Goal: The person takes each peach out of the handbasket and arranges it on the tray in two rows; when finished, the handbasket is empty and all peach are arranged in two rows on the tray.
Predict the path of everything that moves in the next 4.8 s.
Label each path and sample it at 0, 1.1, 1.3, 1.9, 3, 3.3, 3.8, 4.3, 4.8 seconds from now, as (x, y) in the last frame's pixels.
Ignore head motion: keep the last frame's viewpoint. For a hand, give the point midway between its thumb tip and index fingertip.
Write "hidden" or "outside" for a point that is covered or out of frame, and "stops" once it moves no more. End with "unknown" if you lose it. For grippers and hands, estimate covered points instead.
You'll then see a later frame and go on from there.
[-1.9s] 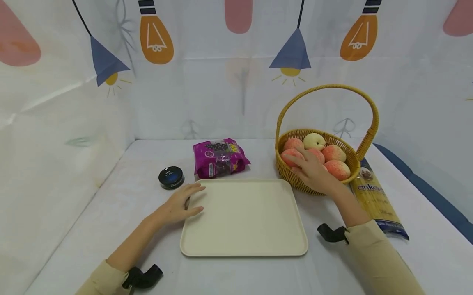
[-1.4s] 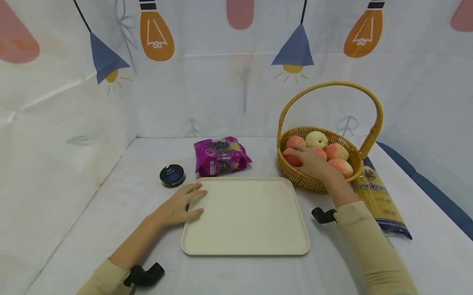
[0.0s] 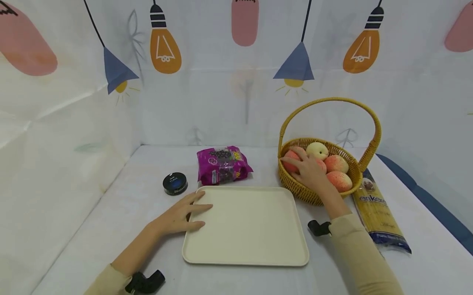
pink peach: (291, 161) (296, 157) (295, 157) (277, 159) (231, 178) (227, 183) (224, 190) (226, 193) (225, 194)
right hand: (288, 167) (291, 160) (291, 160) (273, 165) (226, 187) (221, 192) (219, 199) stops

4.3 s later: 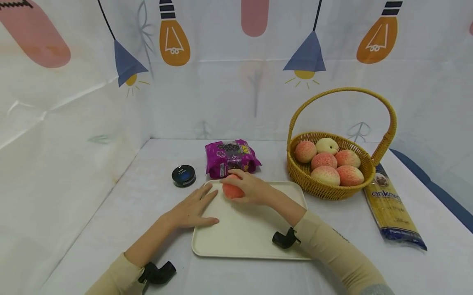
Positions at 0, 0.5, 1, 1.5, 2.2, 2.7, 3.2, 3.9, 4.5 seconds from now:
right hand: (227, 193) (227, 191) (243, 179) (272, 159) (299, 149) (302, 148) (299, 152) (297, 151) (297, 149)

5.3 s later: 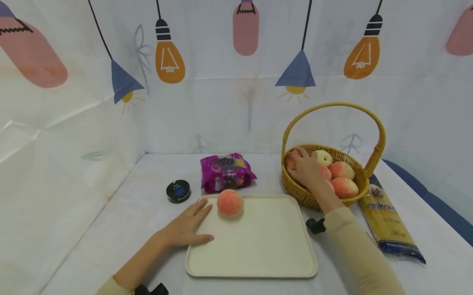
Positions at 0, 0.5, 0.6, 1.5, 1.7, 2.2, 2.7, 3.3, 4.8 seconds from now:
pink peach: (294, 160) (297, 160) (297, 160) (278, 169) (272, 175) (260, 189) (258, 197) (256, 199) (256, 202)
right hand: (290, 161) (291, 161) (292, 162) (270, 176) (264, 184) (256, 199) (254, 207) (252, 209) (264, 189)

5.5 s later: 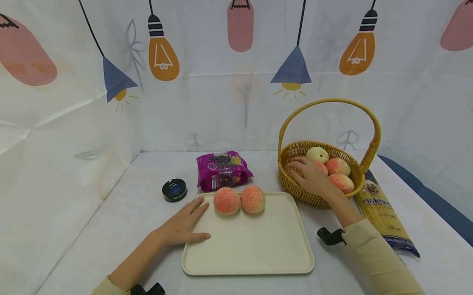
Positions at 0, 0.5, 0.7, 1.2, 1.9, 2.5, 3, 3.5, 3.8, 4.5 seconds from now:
pink peach: (318, 170) (313, 170) (311, 171) (307, 169) (301, 167) (301, 162) (299, 161) (297, 163) (296, 163) (286, 174)
right hand: (291, 171) (303, 170) (306, 170) (304, 173) (298, 167) (295, 162) (294, 163) (292, 167) (291, 168) (280, 179)

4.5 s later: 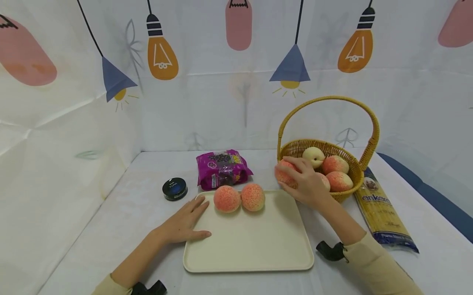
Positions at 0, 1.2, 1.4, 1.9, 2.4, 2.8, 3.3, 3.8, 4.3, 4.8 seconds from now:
pink peach: (285, 172) (275, 196) stops
pink and cream peach: (320, 183) (320, 183) (320, 183) (320, 183) (320, 183) (320, 183) (320, 183) (312, 180) (309, 176) (306, 171)
right hand: (279, 177) (270, 202) (270, 202) (273, 197) (280, 194) (292, 185) (307, 183) (306, 184) (304, 180) (302, 175)

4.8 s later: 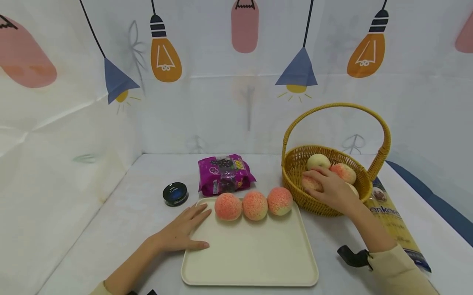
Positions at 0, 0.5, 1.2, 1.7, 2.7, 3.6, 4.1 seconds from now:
pink and cream peach: (313, 182) (304, 178) (279, 184) (253, 196) (215, 237) stops
right hand: (307, 184) (300, 181) (273, 190) (247, 204) (209, 248) (207, 250) (212, 245)

